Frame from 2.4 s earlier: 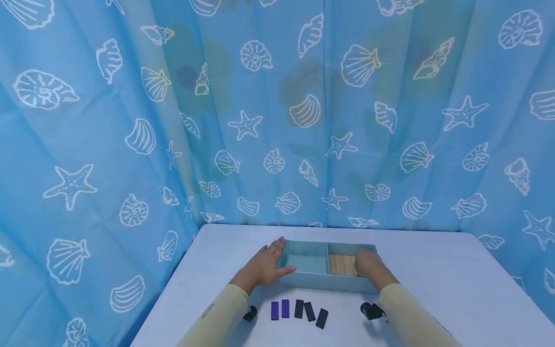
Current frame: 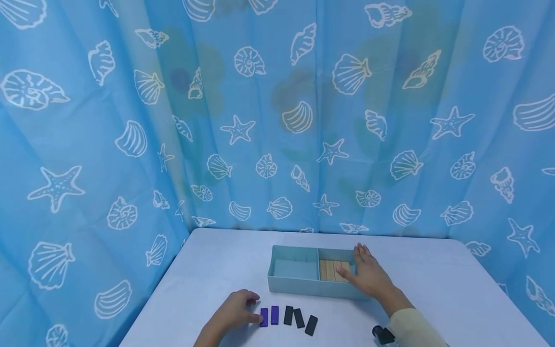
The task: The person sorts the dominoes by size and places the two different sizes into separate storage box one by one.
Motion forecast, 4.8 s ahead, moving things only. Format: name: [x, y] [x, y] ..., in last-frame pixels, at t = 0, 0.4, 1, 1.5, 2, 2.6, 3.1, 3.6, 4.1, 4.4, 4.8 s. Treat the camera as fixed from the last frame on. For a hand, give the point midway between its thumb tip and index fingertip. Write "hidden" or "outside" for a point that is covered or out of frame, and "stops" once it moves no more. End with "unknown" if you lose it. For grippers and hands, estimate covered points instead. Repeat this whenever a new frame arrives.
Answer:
purple domino: [264, 317] [264, 317] [265, 318] [268, 313] [273, 293] [289, 271] [296, 257] [306, 255] [310, 263] [312, 266] [312, 267]
left hand: [267, 304] [267, 309] [270, 311] [274, 303] [279, 286] [292, 264] [300, 251] [309, 249] [312, 258] [313, 262] [313, 263]

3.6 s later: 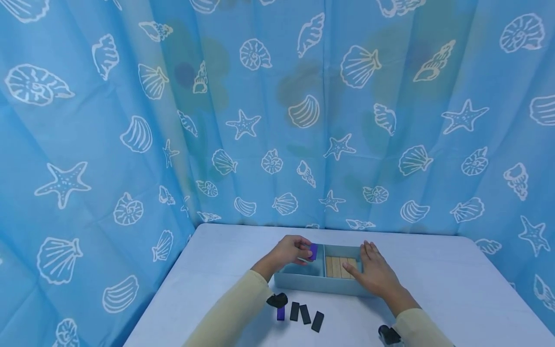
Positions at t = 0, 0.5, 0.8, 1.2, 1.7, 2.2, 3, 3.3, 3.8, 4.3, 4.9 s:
purple domino: [312, 252] [316, 260] [318, 263] stops
left hand: [315, 246] [318, 255] [319, 259] [319, 260] [318, 260] [319, 260] [317, 254] [316, 253] [307, 256] [289, 270] [283, 296]

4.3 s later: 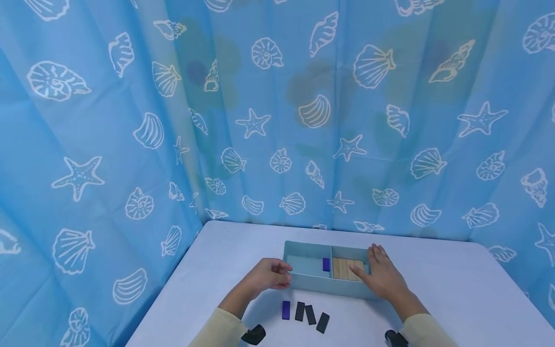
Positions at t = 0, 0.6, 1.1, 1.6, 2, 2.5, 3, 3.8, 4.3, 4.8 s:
purple domino: [286, 310] [286, 310] [286, 310] [286, 309] [286, 310] [291, 295] [295, 279] [312, 263] [317, 262] [317, 264]
left hand: [296, 270] [289, 296] [290, 301] [290, 303] [291, 301] [296, 286] [301, 270] [317, 255] stops

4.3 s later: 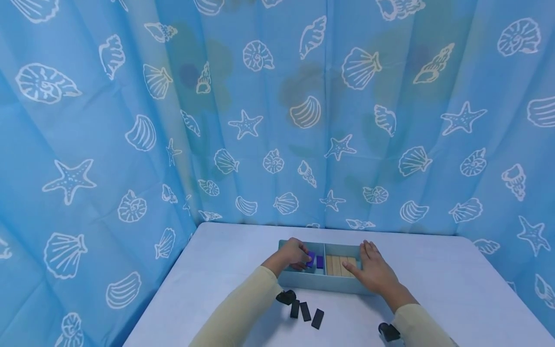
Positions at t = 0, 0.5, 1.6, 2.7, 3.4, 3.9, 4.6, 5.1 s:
left hand: [313, 254] [310, 257] [314, 259] [313, 254] [311, 253] [302, 257] [297, 271] [297, 288]

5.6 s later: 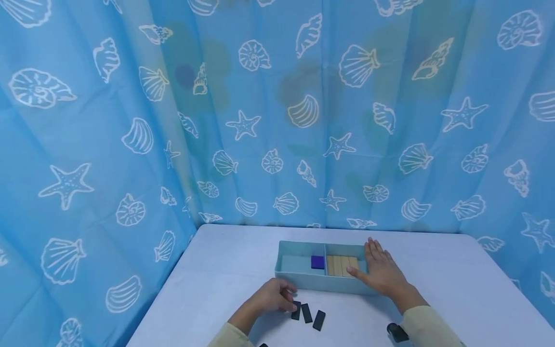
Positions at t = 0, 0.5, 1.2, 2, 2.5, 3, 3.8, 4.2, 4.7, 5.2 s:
black domino: [296, 310] [296, 310] [297, 313] [296, 314] [296, 313] [294, 310] [296, 279] [296, 262] [303, 252] [308, 251]
left hand: [300, 295] [300, 301] [300, 304] [300, 307] [300, 308] [300, 303] [300, 273] [300, 257] [307, 248] [311, 247]

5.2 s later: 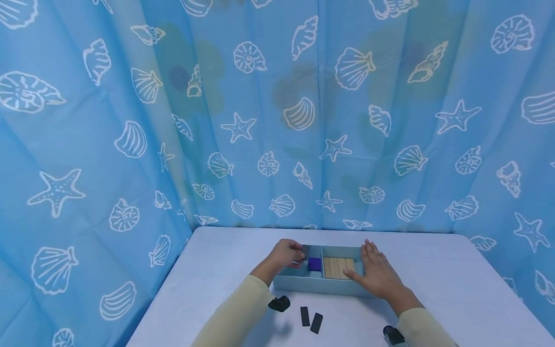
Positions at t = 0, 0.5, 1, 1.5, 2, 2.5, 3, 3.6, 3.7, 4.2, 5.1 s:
left hand: [307, 249] [309, 254] [303, 258] [303, 258] [304, 259] [302, 257] [305, 256] [307, 255] [307, 256] [299, 269] [306, 306]

